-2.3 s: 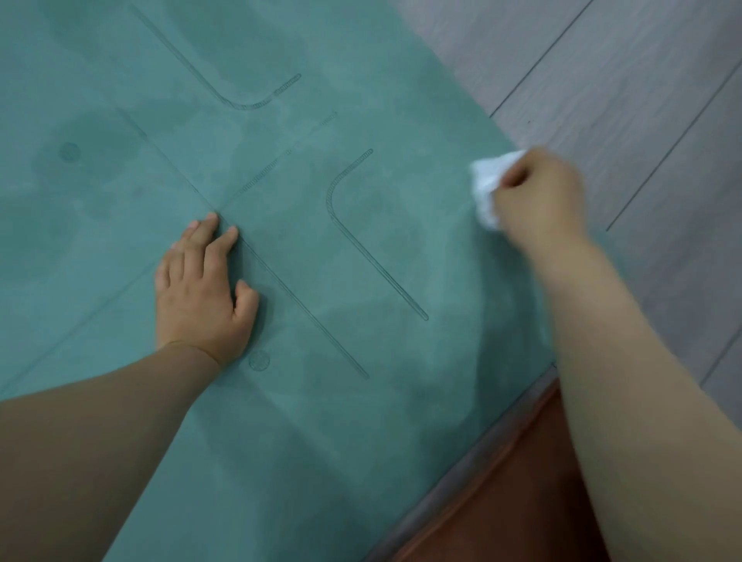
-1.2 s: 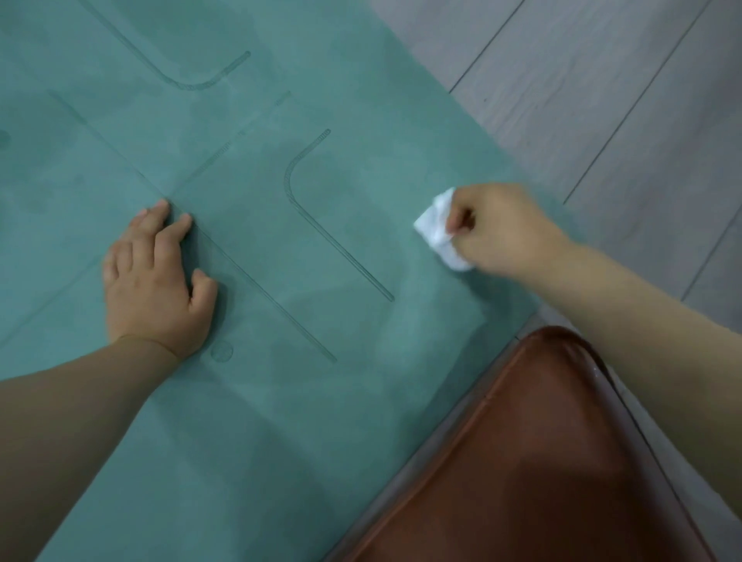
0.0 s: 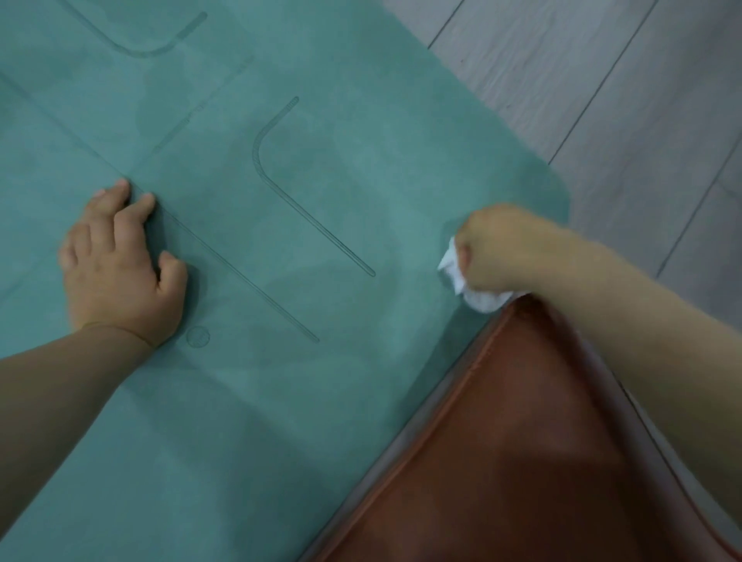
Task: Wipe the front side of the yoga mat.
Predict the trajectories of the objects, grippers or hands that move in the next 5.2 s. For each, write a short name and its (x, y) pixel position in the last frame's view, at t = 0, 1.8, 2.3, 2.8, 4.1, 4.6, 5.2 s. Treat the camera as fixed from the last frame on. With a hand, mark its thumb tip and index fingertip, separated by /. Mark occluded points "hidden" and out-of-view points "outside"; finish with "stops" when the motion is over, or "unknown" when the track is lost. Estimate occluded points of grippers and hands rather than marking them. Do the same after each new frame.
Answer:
crumpled white wipe: (467, 282) hidden (480, 93) outside (210, 30) (238, 108) (215, 124)

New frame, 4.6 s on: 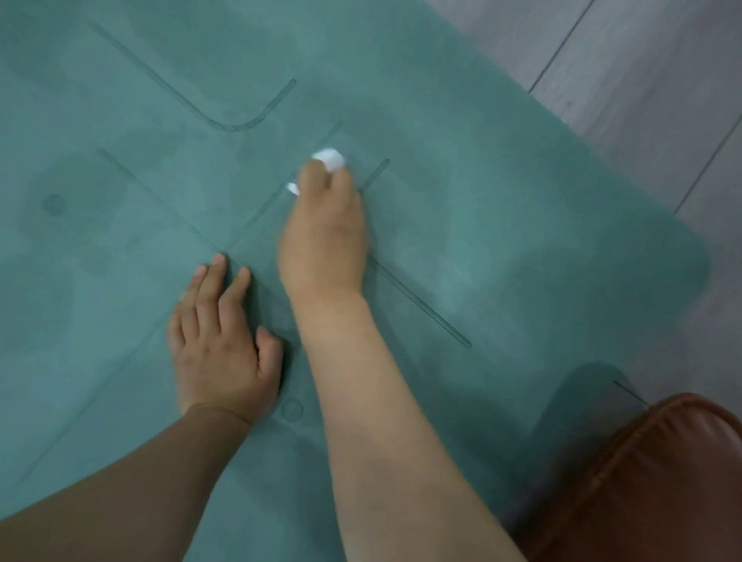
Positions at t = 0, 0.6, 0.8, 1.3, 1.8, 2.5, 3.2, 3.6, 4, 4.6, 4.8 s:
crumpled white wipe: (321, 166) (312, 200) (293, 202) (244, 178) (358, 328) (459, 423) (128, 119) (107, 104) (100, 77) (107, 77) outside
left hand: (261, 327)/(235, 273) (258, 321)/(224, 270) (261, 327)/(232, 273) (261, 324)/(231, 279) (263, 328)/(238, 272) (260, 332)/(237, 285) (265, 332)/(247, 281) (271, 336)/(256, 282) (17, 187)/outside outside outside
right hand: (341, 239)/(337, 223) (308, 241)/(302, 216) (301, 240)/(290, 211) (254, 216)/(244, 197) (350, 356)/(343, 346) (475, 436)/(460, 419) (154, 124)/(151, 127) (109, 98)/(114, 96) (115, 99)/(118, 98) (125, 107)/(118, 103) outside

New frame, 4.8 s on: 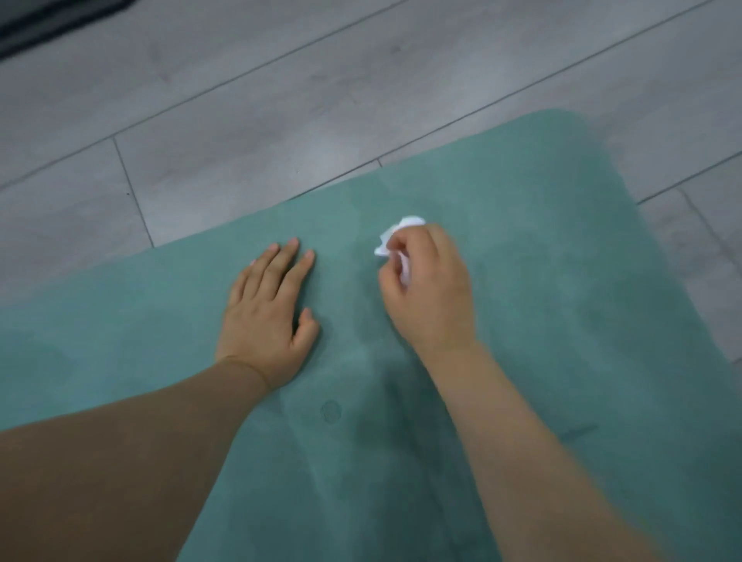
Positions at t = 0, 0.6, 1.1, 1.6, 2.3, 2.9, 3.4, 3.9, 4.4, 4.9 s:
crumpled white wipe: (399, 240) (430, 146) (410, 170) (448, 188) (341, 289) (453, 219) (385, 313) (406, 324) (400, 375) (401, 412)
right hand: (400, 259)/(395, 251) (443, 158)/(439, 148) (420, 176)/(417, 166) (454, 189)/(450, 187) (348, 307)/(339, 297) (453, 231)/(449, 217) (388, 327)/(378, 310) (417, 334)/(407, 326) (417, 385)/(419, 392) (421, 434)/(403, 416)

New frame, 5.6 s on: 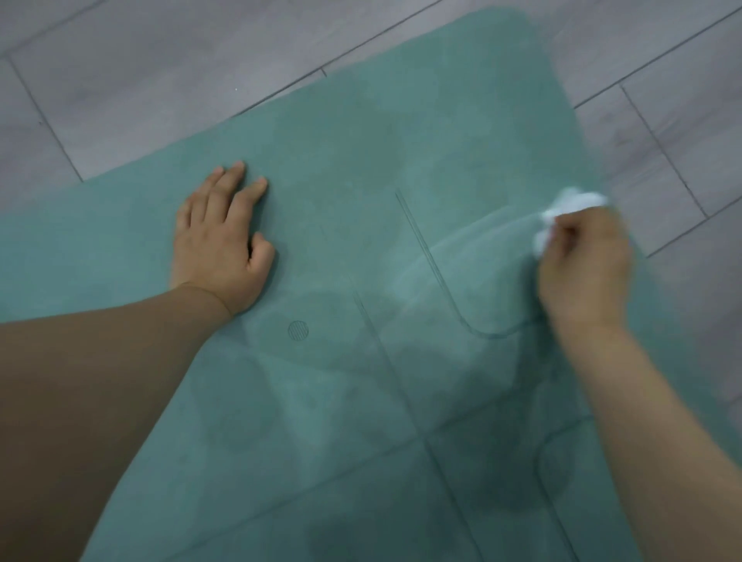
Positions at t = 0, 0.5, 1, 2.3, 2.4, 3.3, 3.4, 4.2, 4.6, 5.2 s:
crumpled white wipe: (565, 213) (596, 242) (391, 378) (600, 291) (648, 293) (476, 422) (426, 374) (434, 361) (329, 131) (346, 132)
right hand: (567, 224)/(560, 223) (598, 259)/(587, 258) (409, 392)/(397, 388) (606, 312)/(595, 300) (645, 311)/(636, 306) (474, 451)/(465, 441) (423, 402)/(411, 378) (420, 370)/(411, 361) (337, 152)/(331, 138) (341, 156)/(342, 145)

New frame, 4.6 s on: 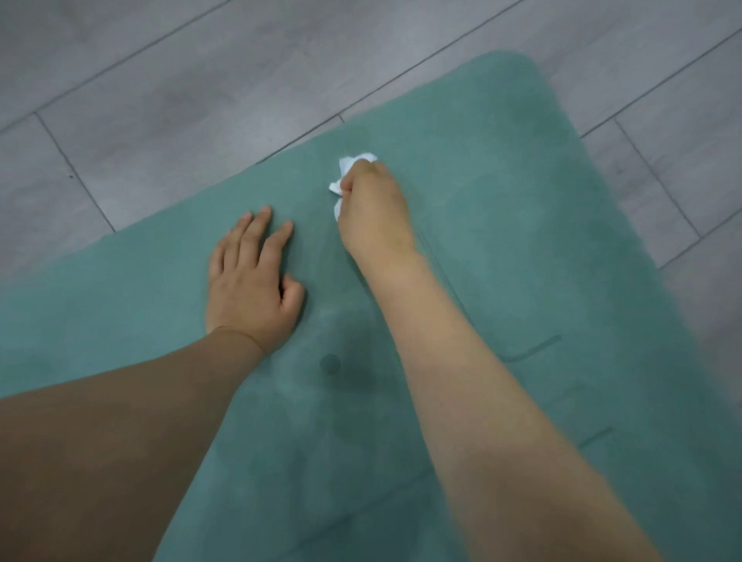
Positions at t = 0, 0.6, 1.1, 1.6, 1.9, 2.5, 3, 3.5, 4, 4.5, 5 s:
crumpled white wipe: (350, 175) (367, 175) (519, 371) (404, 175) (554, 405) (568, 351) (440, 118) (495, 145) (612, 318) (516, 85) (623, 308)
right hand: (359, 194)/(352, 180) (363, 197)/(363, 186) (513, 384)/(507, 375) (406, 198)/(403, 178) (540, 405)/(529, 399) (556, 366)/(546, 358) (448, 137)/(446, 118) (497, 157)/(493, 153) (608, 328)/(601, 319) (526, 98)/(528, 80) (620, 317)/(605, 309)

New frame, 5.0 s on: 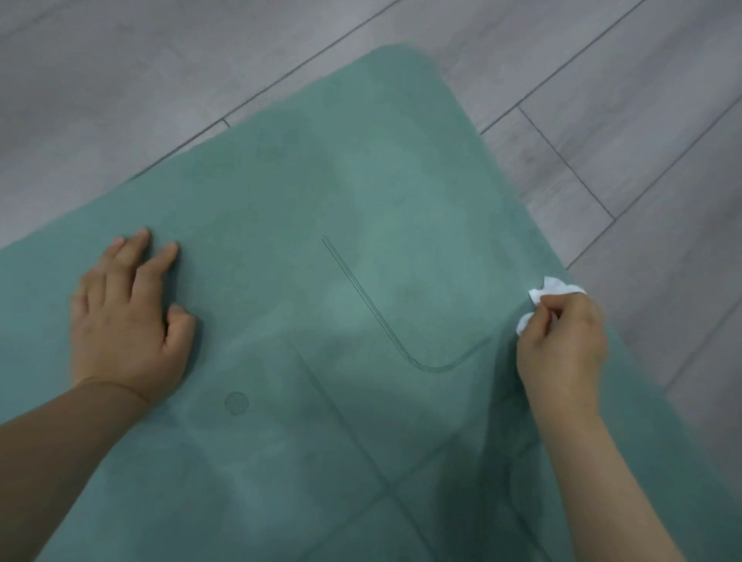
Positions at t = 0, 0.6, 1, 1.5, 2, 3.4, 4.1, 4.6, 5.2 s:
crumpled white wipe: (548, 298) (293, 215) (288, 216) (276, 225) outside (109, 554) (289, 411) (219, 364) (234, 311)
left hand: (177, 307)/(164, 248) (176, 308)/(166, 250) (115, 367)/(96, 306) outside outside outside outside outside outside
right hand: (546, 308)/(532, 301) (302, 253)/(291, 239) (290, 240)/(286, 228) (287, 239)/(287, 228) outside outside/(112, 553) (285, 428)/(287, 416) (226, 393)/(229, 378) (237, 333)/(232, 320)

